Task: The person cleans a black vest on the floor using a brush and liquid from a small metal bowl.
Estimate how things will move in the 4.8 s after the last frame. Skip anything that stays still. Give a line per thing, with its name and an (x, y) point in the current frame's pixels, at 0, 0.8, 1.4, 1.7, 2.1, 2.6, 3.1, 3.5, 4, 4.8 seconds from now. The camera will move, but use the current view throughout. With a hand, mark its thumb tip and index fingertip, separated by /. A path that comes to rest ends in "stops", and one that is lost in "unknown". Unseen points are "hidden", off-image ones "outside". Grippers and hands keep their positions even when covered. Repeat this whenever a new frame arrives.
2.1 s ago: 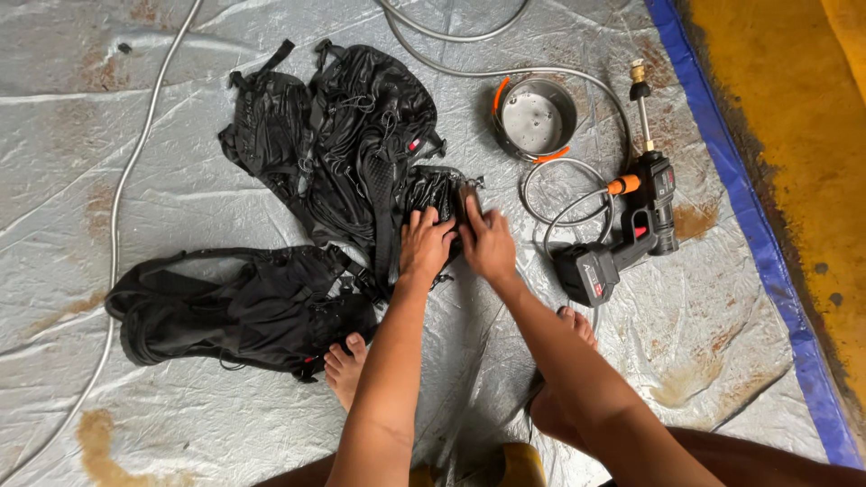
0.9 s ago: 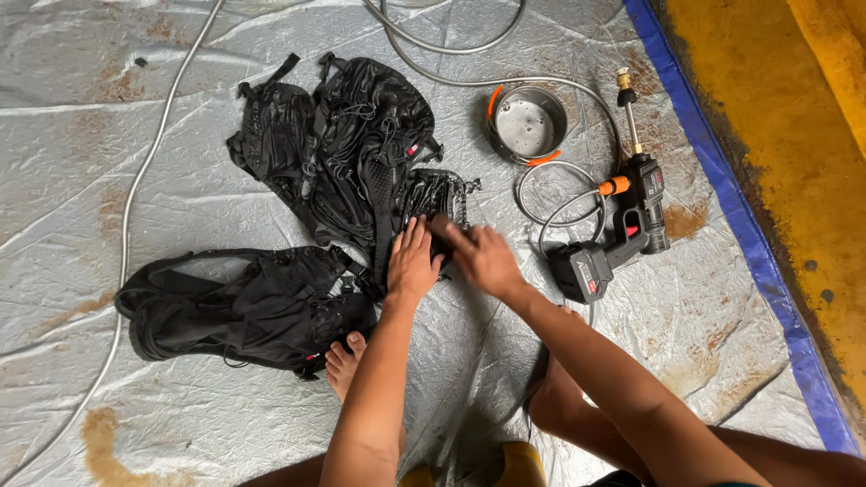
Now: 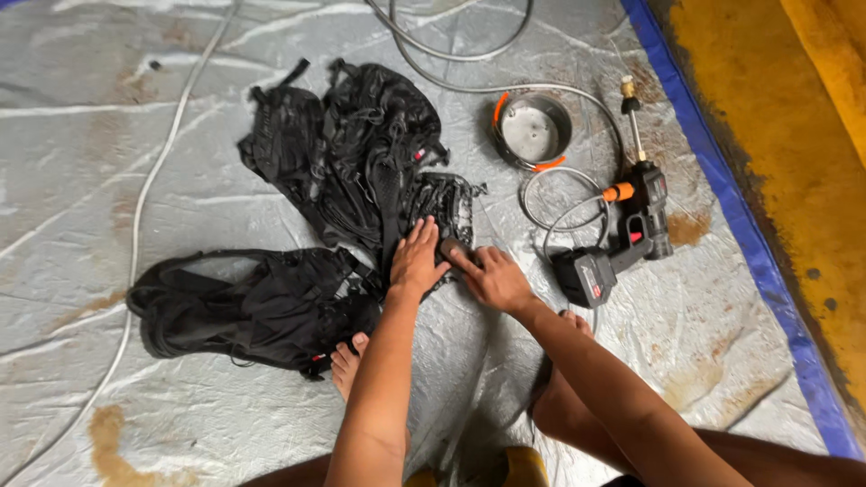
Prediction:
brown scrub brush: (456, 253) (454, 242) (486, 218) (486, 217) (499, 217) (486, 221) (490, 198) (473, 207) (491, 196) (449, 228)
left hand: (449, 265)/(435, 228) (448, 267)/(435, 229) (443, 267)/(434, 228) (453, 268)/(435, 229) (478, 245)/(456, 202) (486, 271)/(472, 230) (482, 273)/(473, 231) (480, 273)/(473, 233) (478, 271)/(473, 231) (446, 296)/(439, 259)
right hand: (463, 276)/(451, 253) (462, 265)/(456, 236) (480, 241)/(483, 210) (481, 240)/(485, 211) (494, 236)/(505, 212) (490, 244)/(483, 217) (491, 218)/(491, 192) (484, 226)/(470, 205) (494, 217)/(488, 191) (458, 244)/(442, 225)

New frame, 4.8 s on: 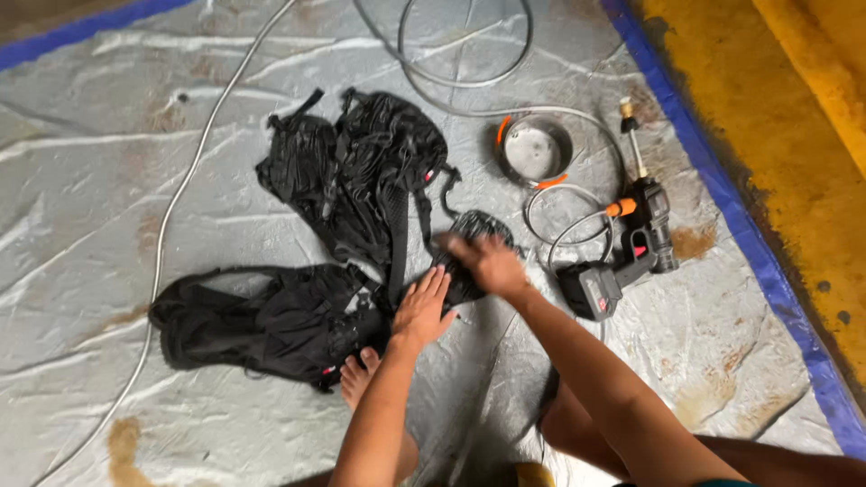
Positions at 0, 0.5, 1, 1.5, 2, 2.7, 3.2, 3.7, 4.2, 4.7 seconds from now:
brown scrub brush: (456, 246) (476, 218) (476, 200) (468, 200) (517, 146) (524, 158) (520, 162) (469, 218) (470, 215) (453, 231)
left hand: (454, 313)/(447, 277) (462, 293)/(455, 258) (447, 293)/(457, 267) (447, 298)/(458, 268) (449, 293)/(458, 260) (456, 291)/(459, 257) (467, 291)/(458, 256) (464, 299)/(458, 256) (470, 303)/(461, 262) (471, 304)/(459, 259)
right hand: (465, 262)/(450, 243) (483, 238)/(474, 216) (482, 221)/(474, 200) (480, 220)/(466, 201) (514, 172)/(526, 144) (517, 172)/(534, 162) (521, 184)/(531, 161) (478, 232)/(466, 210) (474, 225)/(458, 205) (456, 244)/(441, 229)

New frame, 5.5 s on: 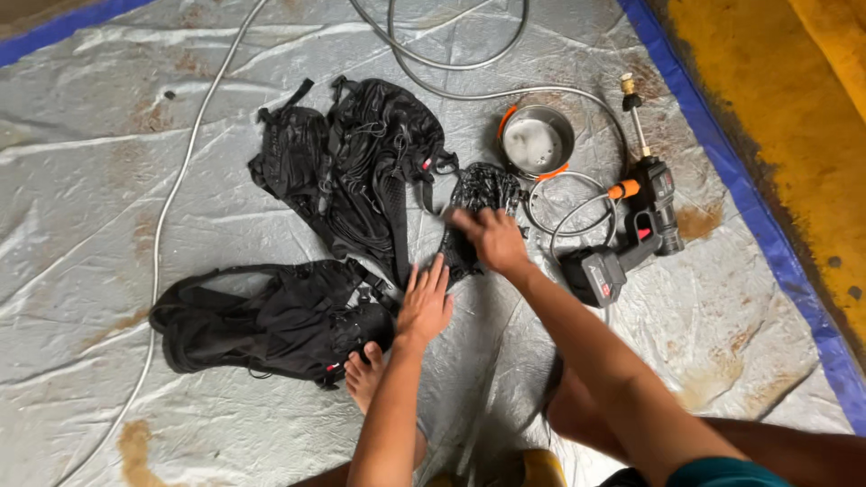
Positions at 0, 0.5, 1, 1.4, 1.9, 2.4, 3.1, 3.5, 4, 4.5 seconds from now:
brown scrub brush: (461, 221) (485, 210) (469, 246) (491, 232) (500, 227) (493, 219) (454, 219) (469, 209) (478, 198) (461, 247)
right hand: (467, 234)/(451, 213) (487, 225)/(476, 203) (477, 258)/(459, 238) (492, 255)/(484, 228) (497, 251)/(495, 223) (492, 242)/(488, 214) (464, 230)/(443, 217) (471, 229)/(458, 206) (479, 219)/(474, 193) (470, 267)/(458, 251)

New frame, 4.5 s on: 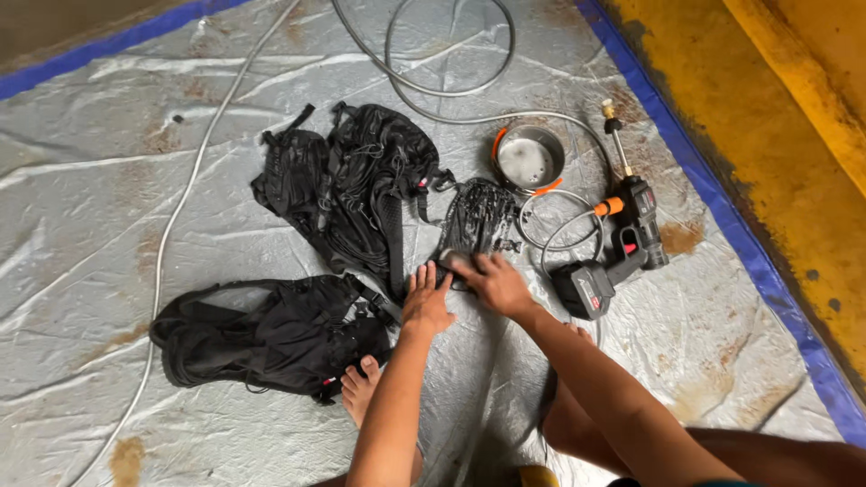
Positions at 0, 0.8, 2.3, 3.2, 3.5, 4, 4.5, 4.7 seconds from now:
brown scrub brush: (457, 262) (450, 225) (446, 258) (460, 241) (467, 239) (449, 265) (464, 279) (464, 279)
left hand: (455, 315)/(449, 273) (437, 285)/(426, 257) (433, 286)/(437, 276) (433, 287)/(436, 274) (433, 287)/(436, 274) (435, 287)/(438, 275) (448, 246)/(446, 240) (459, 245)/(460, 238)
right hand: (466, 282)/(454, 266) (461, 239)/(451, 219) (456, 272)/(439, 253) (468, 261)/(457, 236) (473, 259)/(465, 233) (454, 271)/(455, 256) (473, 243)/(478, 237) (470, 246)/(474, 239)

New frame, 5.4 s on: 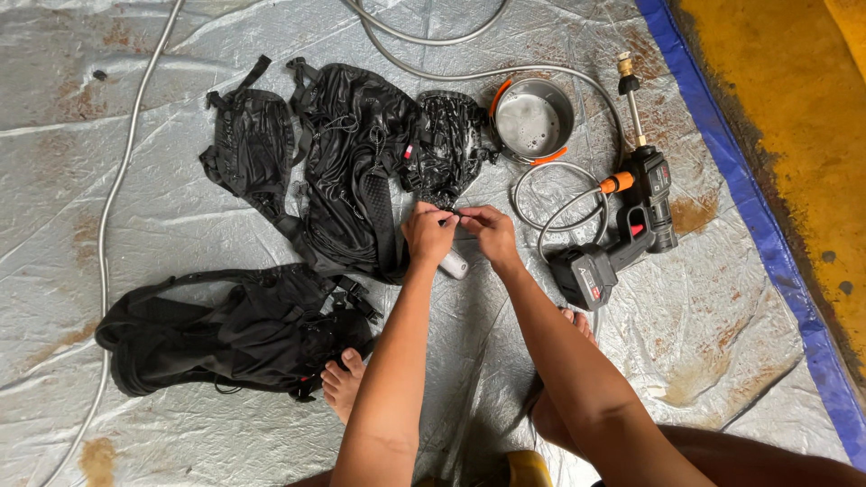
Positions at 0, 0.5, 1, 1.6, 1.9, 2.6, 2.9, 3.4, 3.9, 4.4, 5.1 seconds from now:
brown scrub brush: (453, 264) (453, 264) (438, 248) (475, 180) (466, 193) (506, 136) (456, 156) (426, 213) (411, 219) (414, 223) (435, 154)
metal bowl with orange handles: (532, 119) (532, 119) (532, 119) (533, 116) (520, 141) stops
left hand: (456, 218)/(452, 215) (456, 218)/(449, 218) (414, 236)/(426, 225) (434, 255)/(428, 221) (435, 258)/(428, 222) (433, 260)/(431, 220) (433, 260)/(424, 230) (431, 278)/(420, 239) (434, 289)/(420, 242) stops
right hand: (462, 218)/(461, 208) (457, 219)/(455, 216) (443, 273)/(448, 240) (478, 201)/(488, 175) (461, 215)/(478, 190) (504, 156)/(522, 132) (444, 182)/(447, 144) (435, 225)/(420, 208) (421, 233)/(402, 218) (421, 230)/(401, 221) (437, 172)/(426, 149)

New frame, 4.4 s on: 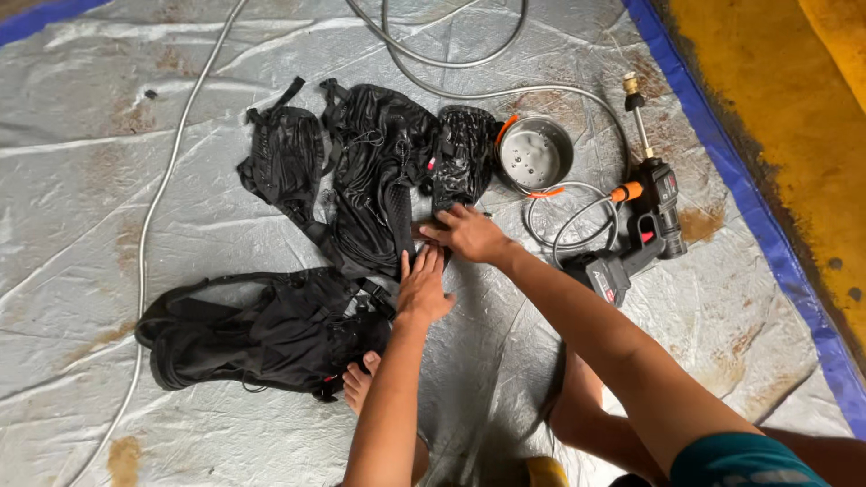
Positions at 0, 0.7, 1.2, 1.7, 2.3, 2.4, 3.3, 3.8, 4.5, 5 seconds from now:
brown scrub brush: (434, 233) (455, 170) (449, 209) (477, 196) (486, 199) (463, 234) (462, 222) (449, 214) (436, 241) (449, 228)
left hand: (454, 297)/(440, 249) (453, 296)/(442, 247) (456, 295)/(442, 246) (455, 296)/(442, 247) (457, 297)/(442, 247) (456, 297)/(441, 245) (438, 287)/(432, 258) (440, 299)/(432, 260) (444, 306)/(435, 257) (447, 308)/(437, 260)
right hand: (441, 240)/(422, 232) (457, 186)/(446, 165) (451, 228)/(438, 207) (483, 215)/(474, 187) (493, 223)/(485, 196) (476, 249)/(457, 233) (469, 239)/(452, 215) (452, 230)/(436, 210) (439, 258)/(423, 248) (451, 247)/(434, 224)

